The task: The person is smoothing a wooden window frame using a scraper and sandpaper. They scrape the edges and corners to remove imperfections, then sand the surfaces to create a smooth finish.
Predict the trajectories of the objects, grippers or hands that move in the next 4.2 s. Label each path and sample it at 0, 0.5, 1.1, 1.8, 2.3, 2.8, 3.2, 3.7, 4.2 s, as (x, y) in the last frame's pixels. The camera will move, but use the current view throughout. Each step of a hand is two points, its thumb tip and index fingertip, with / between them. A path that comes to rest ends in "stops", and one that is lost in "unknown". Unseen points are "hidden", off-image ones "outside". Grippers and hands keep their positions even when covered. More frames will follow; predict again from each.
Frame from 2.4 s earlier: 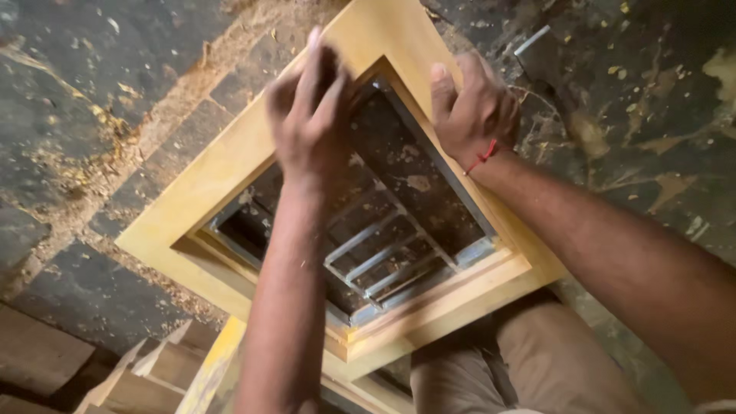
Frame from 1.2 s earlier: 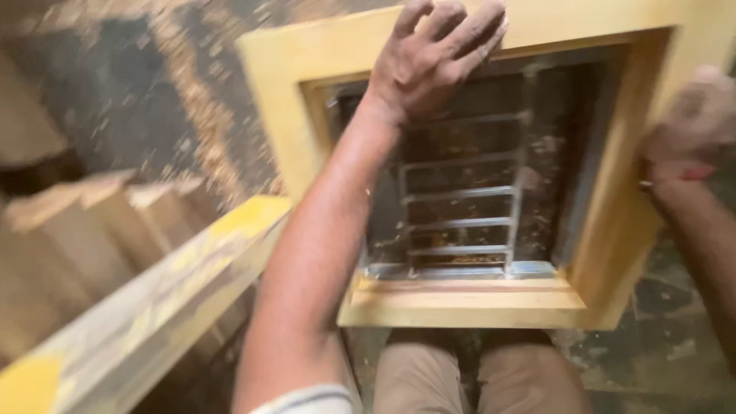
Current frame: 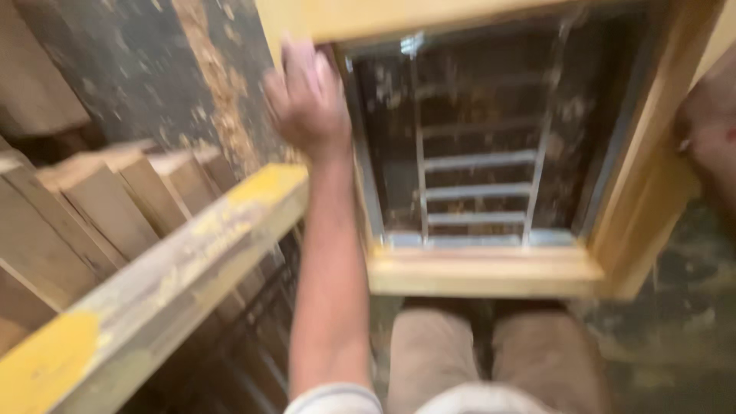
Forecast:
pink and reddish-brown sandpaper: (308, 60) (349, 185) (423, 271) (346, 118) (349, 112) (339, 76) (333, 63) (350, 112) (379, 267)
left hand: (329, 78)/(293, 62) (353, 176)/(321, 161) (406, 265)/(401, 245) (338, 198)/(317, 174) (342, 206)/(320, 184) (342, 208)/(319, 185) stops

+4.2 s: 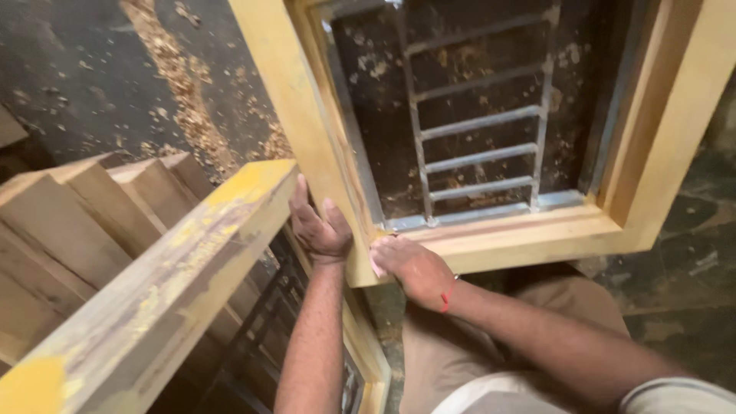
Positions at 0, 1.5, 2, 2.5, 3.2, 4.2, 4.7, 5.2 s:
pink and reddish-brown sandpaper: (379, 256) (580, 214) hidden hidden outside outside outside outside
left hand: (329, 199)/(299, 177) (301, 125)/(257, 104) (306, 107)/(281, 113) (305, 132)/(256, 106) (317, 116)/(261, 94) (326, 115)/(272, 100) (319, 122)/(264, 105) (311, 120)/(255, 105)
right hand: (384, 265)/(367, 243) (619, 212)/(593, 205) (668, 172)/(627, 137) (650, 94)/(644, 57) outside outside outside (283, 18)/outside

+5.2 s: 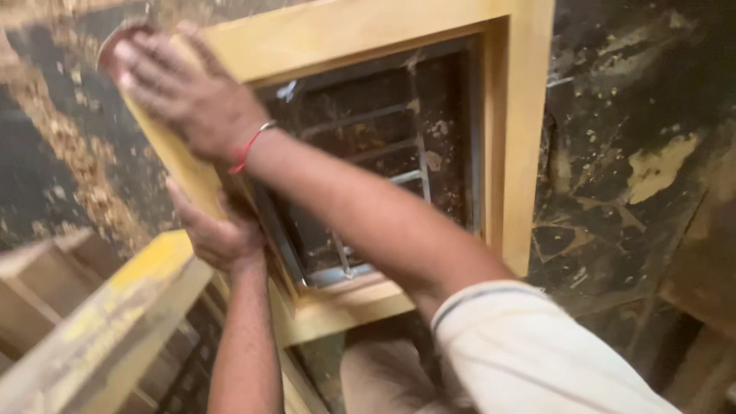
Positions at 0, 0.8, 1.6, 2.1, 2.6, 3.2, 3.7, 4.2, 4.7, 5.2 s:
pink and reddish-brown sandpaper: (127, 52) hidden (345, 288) (425, 251) (424, 266) (347, 293) (274, 319) (455, 260) (503, 210) (351, 167)
left hand: (225, 190)/(163, 181) (207, 190)/(168, 172) (333, 316)/(285, 311) (271, 296)/(267, 283) (281, 309)/(263, 291) (311, 335)/(305, 320) (287, 347)/(283, 333) (304, 243)/(230, 236) (232, 165)/(153, 144) (137, 83)/(81, 85)

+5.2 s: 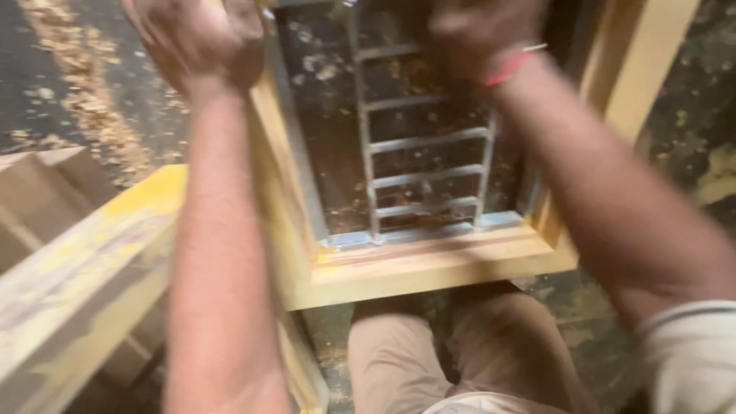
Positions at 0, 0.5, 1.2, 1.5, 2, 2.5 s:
pink and reddish-brown sandpaper: (411, 109) outside (196, 26) (229, 117) (248, 116) (265, 115)
left hand: outside outside (79, 60)/(70, 22) (301, 201)/(244, 186) (321, 189)/(260, 179) (327, 191)/(263, 184)
right hand: (432, 22)/(429, 15) (242, 23)/outside (235, 74)/(205, 51) (258, 124)/(217, 106) outside (280, 115)/(248, 109)

